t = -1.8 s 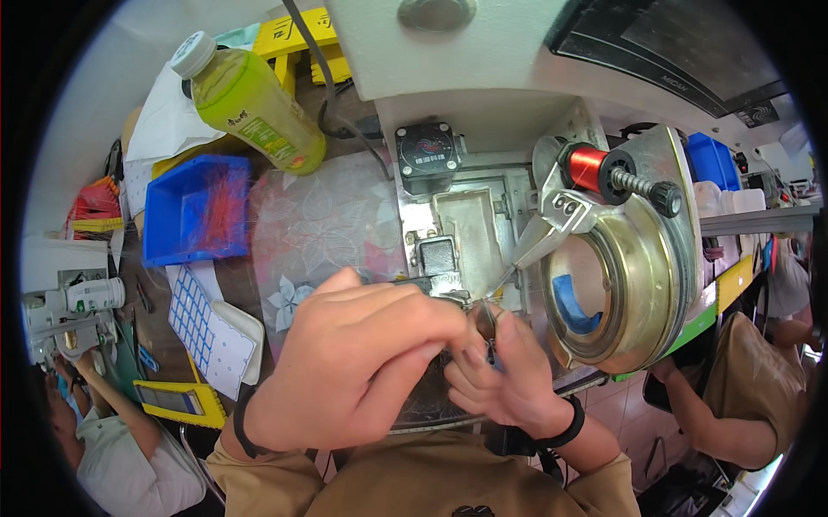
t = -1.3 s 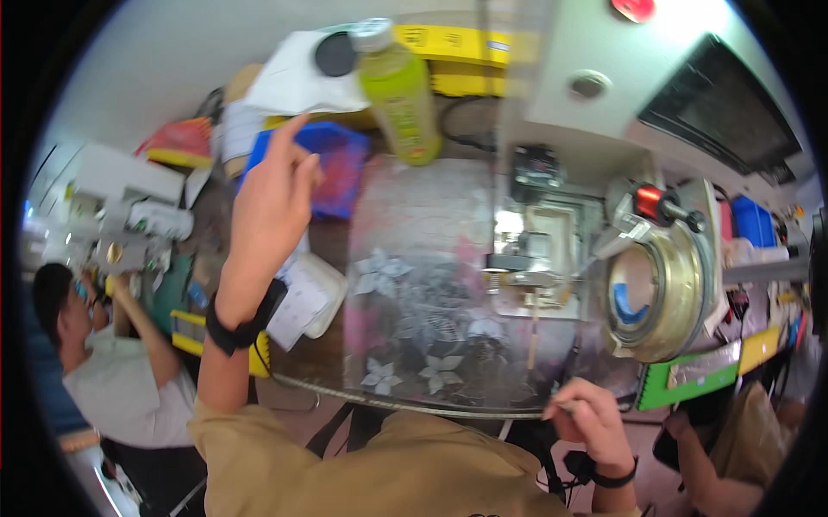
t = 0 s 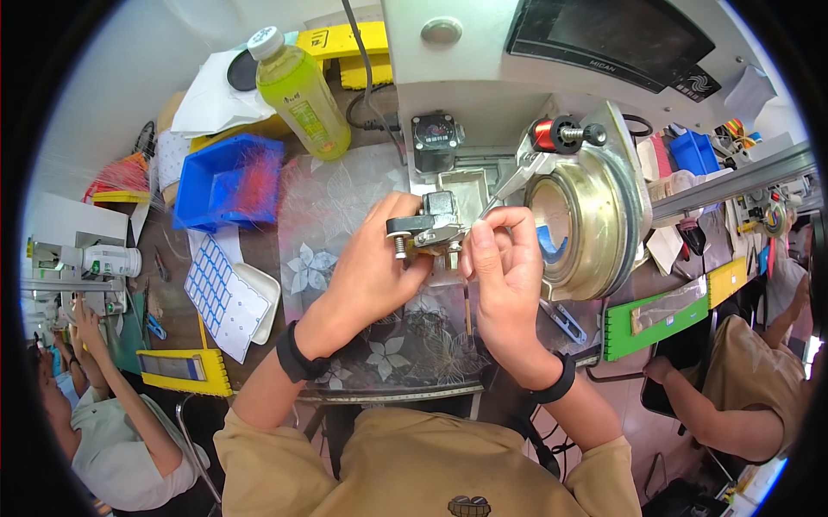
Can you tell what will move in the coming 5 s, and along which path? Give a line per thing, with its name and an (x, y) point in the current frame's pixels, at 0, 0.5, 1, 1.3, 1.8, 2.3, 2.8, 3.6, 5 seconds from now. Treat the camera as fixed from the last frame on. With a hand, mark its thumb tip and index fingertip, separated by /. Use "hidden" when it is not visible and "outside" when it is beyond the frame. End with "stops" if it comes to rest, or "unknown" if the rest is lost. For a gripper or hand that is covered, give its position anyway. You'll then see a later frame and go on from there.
translucent squeeze bottle with teal tip: hidden hidden hidden hidden hidden hidden (743, 192) (634, 347) (762, 226)
thin pale string: hidden hidden hidden (464, 317) (457, 317) hidden hidden (496, 310) hidden
left hand: (422, 255)/(424, 211) (425, 250)/(425, 211) (402, 267)/(412, 194) (434, 341)/(432, 314) (442, 317)/(440, 313) (421, 309)/(429, 309) (437, 314)/(441, 312) (452, 317)/(454, 309) (432, 314)/(429, 310)
right hand: (468, 234)/(478, 225) (473, 232)/(491, 222) (472, 273)/(488, 263) (468, 323)/(480, 309) (460, 317)/(468, 307) (722, 253)/(722, 256) (740, 200)/(744, 203) (646, 382)/(615, 325) (775, 237)/(773, 227)

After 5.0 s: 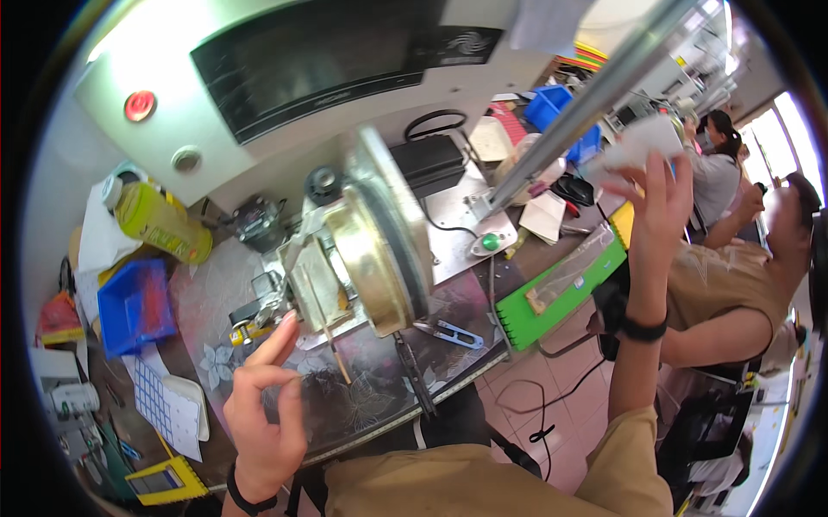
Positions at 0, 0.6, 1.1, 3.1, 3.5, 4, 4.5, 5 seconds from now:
long black flat tongs: (414, 375) (414, 375) (414, 375) (371, 422) (361, 427) (440, 401) (405, 368) (405, 368)
thin pale string: hidden hidden hidden (353, 342) (360, 339) (352, 358) (367, 362) (422, 330)
left hand: (297, 380)/(291, 378) (284, 367)/(286, 365) (302, 372)/(295, 366) (317, 374)/(309, 371) (320, 374)/(314, 371) (320, 376)/(307, 370) (333, 384)/(319, 379) (262, 333)/(256, 331)
right hand: (654, 152)/(651, 143) (589, 149)/(605, 128) (452, 388)/(423, 383) (352, 477)/(347, 397) (339, 468)/(343, 394) (407, 401)/(407, 368) (432, 363)/(407, 348) (444, 344)/(436, 337)

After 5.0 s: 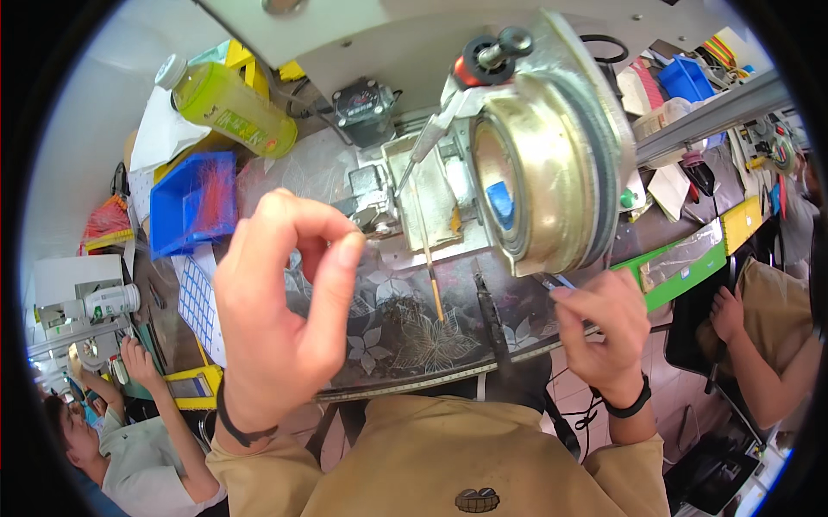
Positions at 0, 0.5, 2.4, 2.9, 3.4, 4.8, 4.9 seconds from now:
thin pale string: (538, 279) (568, 188) hidden hidden hidden hidden hidden
left hand: (350, 247)/(343, 243) (447, 190)/(461, 149) (572, 392)/(607, 353) (567, 374)/(600, 331) (576, 353)/(618, 316) (562, 339)/(605, 323) (557, 343)/(596, 329)
right hand: (555, 302)/(555, 292) (559, 197)/(557, 178) unknown

